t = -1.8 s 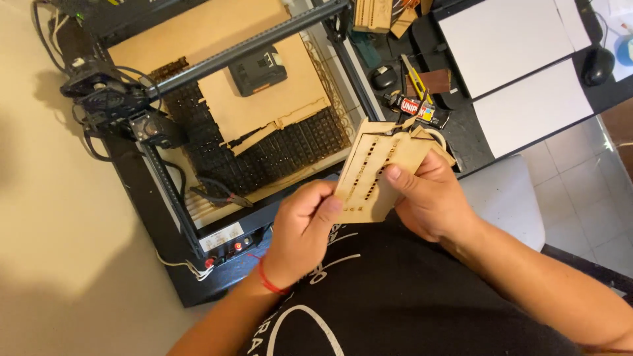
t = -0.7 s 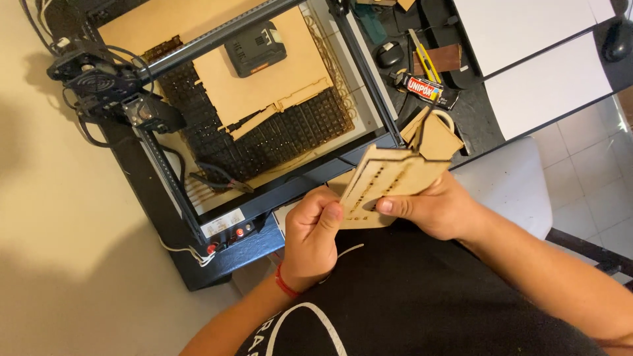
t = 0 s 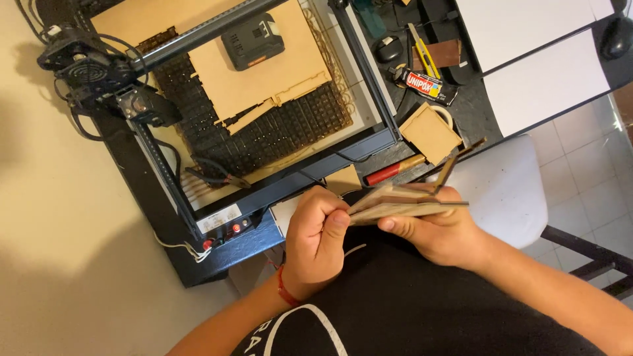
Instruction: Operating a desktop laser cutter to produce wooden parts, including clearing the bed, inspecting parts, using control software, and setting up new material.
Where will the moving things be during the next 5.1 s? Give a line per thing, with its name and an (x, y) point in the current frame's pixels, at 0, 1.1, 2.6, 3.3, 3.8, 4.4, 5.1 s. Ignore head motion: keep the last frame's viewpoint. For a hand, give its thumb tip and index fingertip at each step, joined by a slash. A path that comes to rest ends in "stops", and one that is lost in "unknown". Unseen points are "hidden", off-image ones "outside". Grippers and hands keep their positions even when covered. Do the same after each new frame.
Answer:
perforated wooden panel: (408, 209) (401, 174) (483, 119) (436, 133) (424, 131) stops
thin wooden offcut frame: (405, 190) (399, 124) (292, 130) (278, 138) (287, 150) (259, 170) (267, 306)
left hand: (338, 206)/(348, 217) (331, 197)/(355, 192) (277, 185)/(278, 158) (260, 185)/(261, 162) (241, 163)/(247, 147) (199, 166)/(222, 155) (245, 325)/(250, 314)
right hand: (373, 218)/(364, 206) (387, 186)/(381, 159) (508, 124)/(499, 110) (447, 121)/(440, 124) (426, 123)/(426, 106) (447, 142)/(439, 135) (455, 145)/(449, 143)

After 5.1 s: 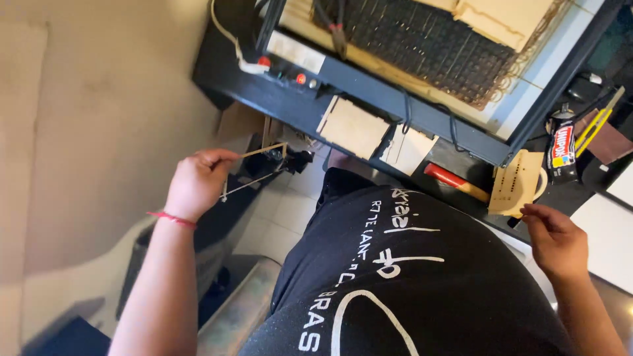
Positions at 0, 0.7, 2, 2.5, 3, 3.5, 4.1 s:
thin wooden offcut frame: (257, 168) (296, 195) (507, 224) (481, 229) (477, 212) (404, 207) (315, 172)
left hand: (226, 162)/(237, 158) (262, 177)/(268, 172) (374, 319)/(376, 287) (327, 200)/(325, 221) (283, 157)/(272, 160) (319, 207)/(312, 185) (307, 190)/(302, 177)
right hand: (533, 216)/(527, 209) (533, 224)/(527, 215) (555, 253)/(530, 265) (520, 262)/(491, 260) (505, 242)/(485, 243) (436, 227)/(423, 232) (421, 217)/(410, 192)

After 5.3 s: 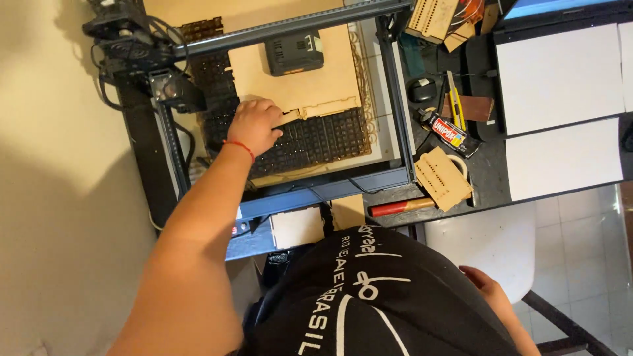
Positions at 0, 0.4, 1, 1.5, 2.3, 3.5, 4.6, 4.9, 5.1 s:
narrow notched wooden strip: (285, 117) (282, 115) (429, 190) (436, 174) stops
narrow notched wooden strip: (328, 107) (328, 107) (328, 107) (328, 107) (339, 104) (345, 101) (321, 122) (317, 124) (314, 129)
left hand: (279, 132)/(277, 121) (269, 117)/(270, 121) (411, 184)/(419, 172) (312, 120)/(321, 96) (311, 115)/(318, 104) (328, 112)/(326, 103) (305, 90)/(316, 89) (293, 119)/(312, 98) (292, 123)/(298, 117)
right hand: (463, 281)/(459, 269) (460, 273)/(457, 266) (441, 205)/(436, 198) (450, 192)/(452, 188) (460, 230)/(455, 228) (432, 203)/(428, 194) (453, 243)/(449, 237) (451, 241)/(446, 236) (448, 236)/(443, 230)

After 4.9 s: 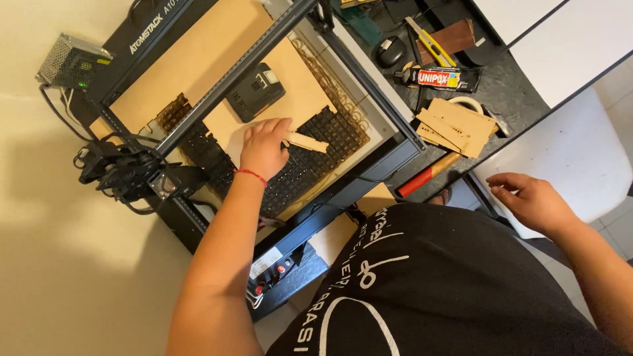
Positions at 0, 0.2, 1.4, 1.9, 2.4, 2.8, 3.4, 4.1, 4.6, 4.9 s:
narrow notched wooden strip: (306, 142) (307, 148) (403, 159) (416, 181) (439, 191) (477, 166) (459, 120) stops
left hand: (284, 149)/(290, 122) (285, 153)/(287, 145) (406, 178)/(405, 179) (417, 184)/(409, 194) (441, 195)/(427, 190) (482, 172)/(472, 180) (402, 267)/(398, 267) (365, 298)/(369, 300) (337, 297)/(335, 296) (269, 224)/(269, 220)
right hand: (495, 189)/(488, 184) (488, 186)/(480, 181) (404, 187)/(404, 157) (411, 188)/(415, 181) (433, 197)/(440, 191) (468, 170)/(475, 160) (467, 123)/(462, 118) (489, 105)/(482, 98) (515, 109)/(510, 107) (456, 127)/(451, 120)

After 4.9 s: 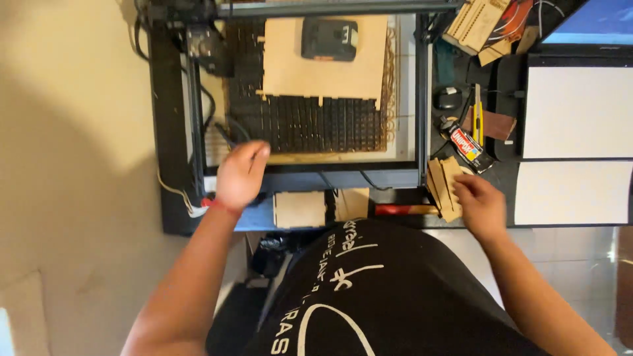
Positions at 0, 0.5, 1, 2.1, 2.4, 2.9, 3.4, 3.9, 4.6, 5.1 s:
MDF sheet with notched edges: (324, 69) (324, 70) (324, 86) (328, 102) (331, 105) (328, 109) (330, 104) stops
black battery pack: (329, 40) (330, 41) (330, 59) (329, 78) (331, 81) (332, 83) (335, 78) stops
left hand: (268, 149)/(267, 147) (261, 102)/(259, 85) (265, 119)/(270, 115) (265, 129)/(257, 138) (264, 130)/(260, 138) (267, 136)/(267, 136) (270, 127)/(269, 127) (276, 118)/(274, 102) (279, 124)/(280, 102) (276, 118)/(278, 97)
right hand: (458, 184)/(457, 177) (368, 119)/(386, 94) (370, 132)/(382, 108) (371, 153)/(382, 135) (377, 152)/(386, 140) (377, 150)/(385, 140) (375, 151)/(384, 134) (369, 158)/(380, 134) stops

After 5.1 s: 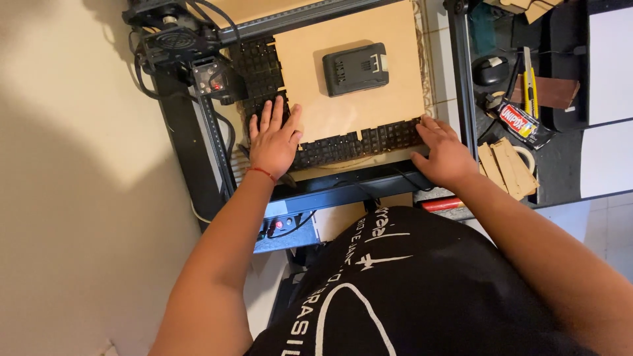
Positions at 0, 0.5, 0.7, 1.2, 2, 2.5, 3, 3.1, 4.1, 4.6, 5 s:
black-handled pliers: (287, 180) (287, 180) (287, 180) (287, 180) (287, 180) (287, 180) (287, 180) (287, 180) (283, 172) (287, 157) (286, 149)
left hand: (300, 131)/(298, 107) (304, 134)/(297, 106) (306, 131)/(299, 101) (309, 143)/(295, 106) (309, 140)/(295, 104) (309, 139)/(295, 104) (287, 134)/(287, 115) (283, 139)/(281, 115) (268, 173)/(280, 158) (278, 177)/(273, 158) (268, 149)/(280, 134)

